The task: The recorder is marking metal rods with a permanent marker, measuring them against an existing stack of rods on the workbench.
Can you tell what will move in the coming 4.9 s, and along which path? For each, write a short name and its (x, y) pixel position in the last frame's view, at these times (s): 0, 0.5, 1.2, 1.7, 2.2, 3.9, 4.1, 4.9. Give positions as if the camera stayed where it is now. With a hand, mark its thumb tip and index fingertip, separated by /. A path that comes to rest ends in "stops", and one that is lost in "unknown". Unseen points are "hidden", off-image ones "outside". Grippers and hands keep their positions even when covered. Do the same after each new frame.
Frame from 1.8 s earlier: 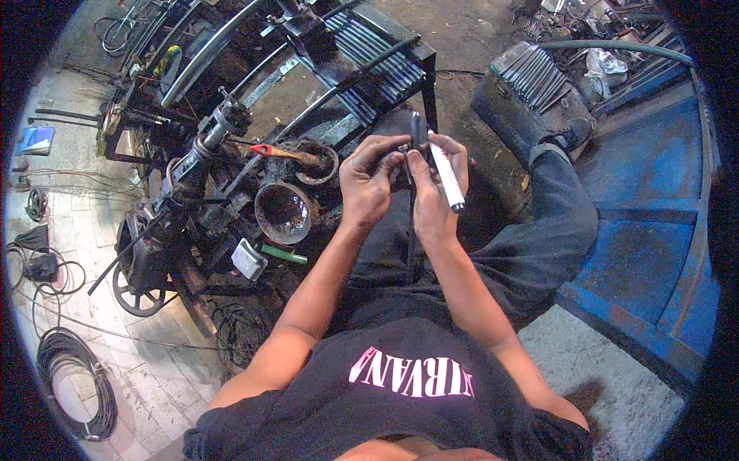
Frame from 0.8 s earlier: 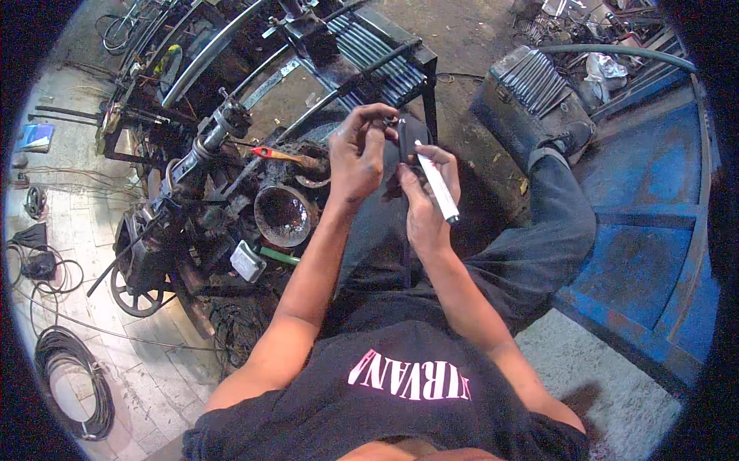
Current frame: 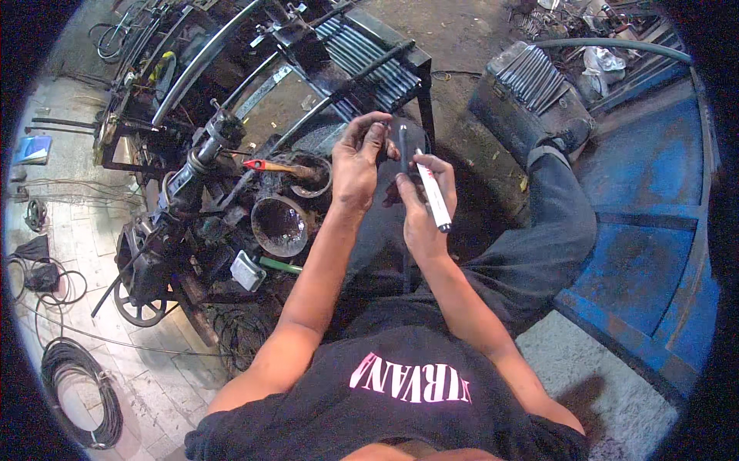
white permanent marker: (433, 194) (432, 193) (427, 198) (446, 207) (448, 206) (444, 206) (435, 208) (435, 212)
short metal gauge pin: (387, 133) (381, 139) (389, 149) (397, 151) (396, 156) hidden hidden hidden
left hand: (381, 125)/(387, 118) (376, 132)/(378, 116) (389, 137)/(394, 125) (397, 134)/(400, 125) (395, 135)/(398, 127) (329, 152)/(326, 145) (380, 130)/(382, 127) (386, 134)/(387, 126)
right hand: (400, 181)/(414, 162) (398, 178)/(411, 159) (397, 182)/(407, 167) (453, 195)/(430, 171) (433, 191)/(428, 184) (431, 189)/(426, 176) (415, 195)/(414, 182) (413, 197)/(415, 185)

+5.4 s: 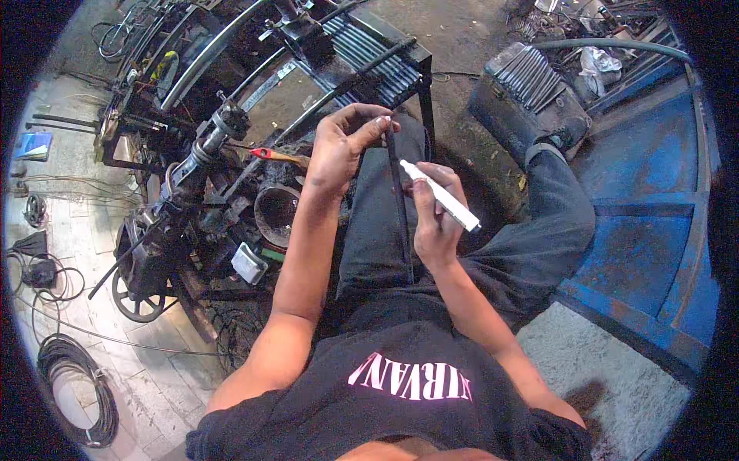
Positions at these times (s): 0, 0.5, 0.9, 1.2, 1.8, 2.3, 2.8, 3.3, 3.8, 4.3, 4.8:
white permanent marker: (440, 195) (437, 194) (442, 194) (436, 198) (431, 199) (440, 189) (480, 160) (484, 139) (482, 160) (479, 155) (461, 112)
long dark metal rod: (401, 202) (401, 202) (399, 200) (399, 205) (398, 203) (396, 203) (441, 168) (440, 144) (428, 139) (434, 113) (418, 83)
left hand: (387, 120)/(388, 114) (383, 121)/(389, 115) (386, 120)/(388, 114) (385, 122)/(387, 116) (384, 122)/(387, 115) (378, 123)/(384, 115) (398, 149)/(406, 147) (448, 151)/(447, 144) (431, 130)/(434, 130) (424, 104)/(429, 103) (429, 109)/(418, 92)
right hand: (421, 181)/(421, 169) (418, 180)/(419, 168) (421, 181)/(422, 170) (415, 185)/(419, 173) (410, 186)/(414, 174) (418, 178)/(418, 167) (451, 153)/(462, 137) (468, 130)/(474, 114) (469, 151)/(470, 140) (459, 152)/(465, 130) (449, 107)/(453, 92)

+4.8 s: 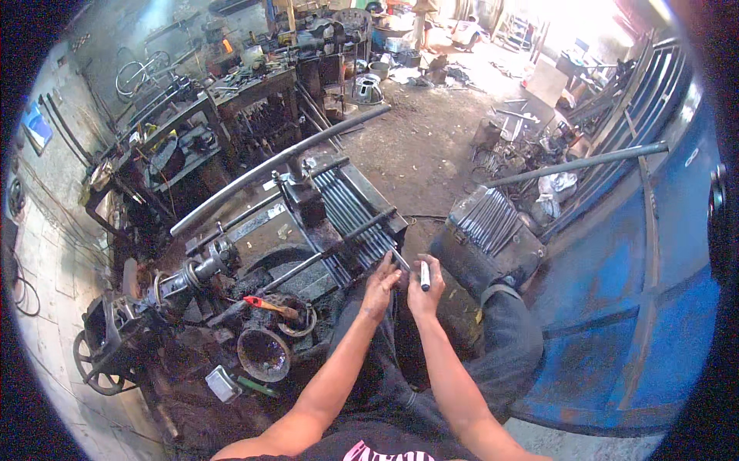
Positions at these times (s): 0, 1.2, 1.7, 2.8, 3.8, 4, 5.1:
white permanent marker: (425, 275) (418, 263) (409, 255) (433, 328) (430, 326) (434, 326) (476, 317)
long dark metal rod: (390, 248) (372, 241) (368, 224) hidden hidden hidden hidden
long dark metal rod: hidden hidden hidden (312, 234) (340, 284) (357, 304) (460, 314)
left hand: (397, 273)/(388, 253) (390, 271)/(391, 255) (386, 272)/(388, 255) (334, 254)/(327, 260) (359, 311)/(364, 318) (376, 337)/(383, 344) (427, 378)/(426, 376)
right hand: (415, 270)/(420, 258) (406, 260)/(411, 249) (396, 249)/(405, 244) (425, 326)/(426, 321) (422, 325)/(424, 320) (424, 325)/(426, 321) (477, 309)/(468, 299)

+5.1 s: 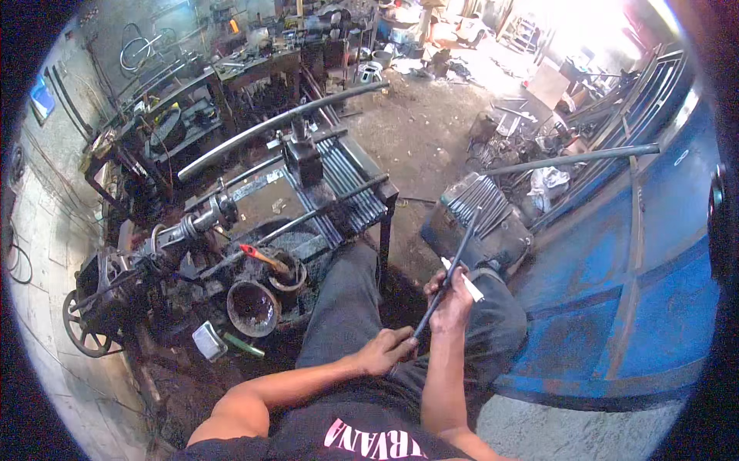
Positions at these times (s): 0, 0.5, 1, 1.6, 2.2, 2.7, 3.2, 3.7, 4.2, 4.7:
white permanent marker: (463, 280) (406, 310) (410, 314) (402, 312) (399, 300) (386, 311) (397, 324) (414, 299) (417, 304) (411, 311)
long dark metal rod: (448, 277) (392, 303) (399, 298) (389, 307) (382, 297) (375, 304) (377, 314) (373, 311) stops
short metal gauge pin: hidden hidden hidden hidden (366, 249) (375, 257) (385, 270) stops
left hand: (414, 340)/(412, 339) (339, 267)/(337, 265) (315, 264)/(309, 261) (298, 267)/(295, 257) (363, 242)/(370, 230) (378, 247)/(386, 239) (389, 255)/(396, 247) (384, 255)/(388, 248) stops
right hand: (464, 271)/(456, 262) (397, 295)/(392, 290) (388, 297)/(391, 293) (383, 298)/(390, 291) (378, 290)/(387, 286) (370, 299)/(373, 289) (377, 306)/(377, 297) (400, 287)/(396, 278) (408, 292)/(406, 283) (397, 298)/(398, 294)

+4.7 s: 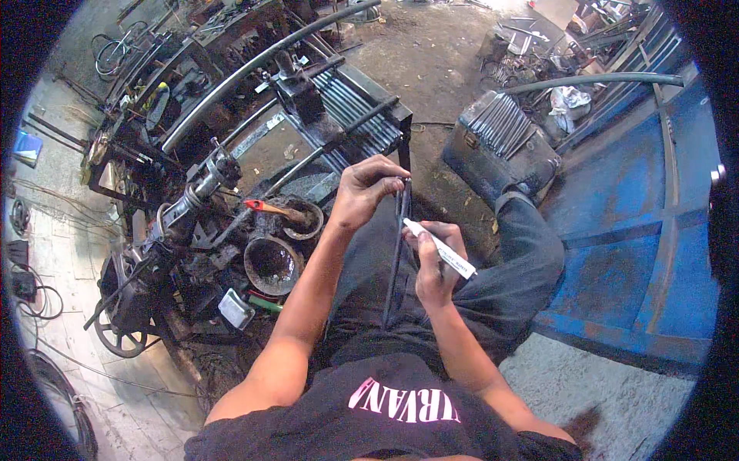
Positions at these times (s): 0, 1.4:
short metal gauge pin: (400, 201) (386, 191)
left hand: (402, 185)/(406, 177) (381, 176)/(388, 168)

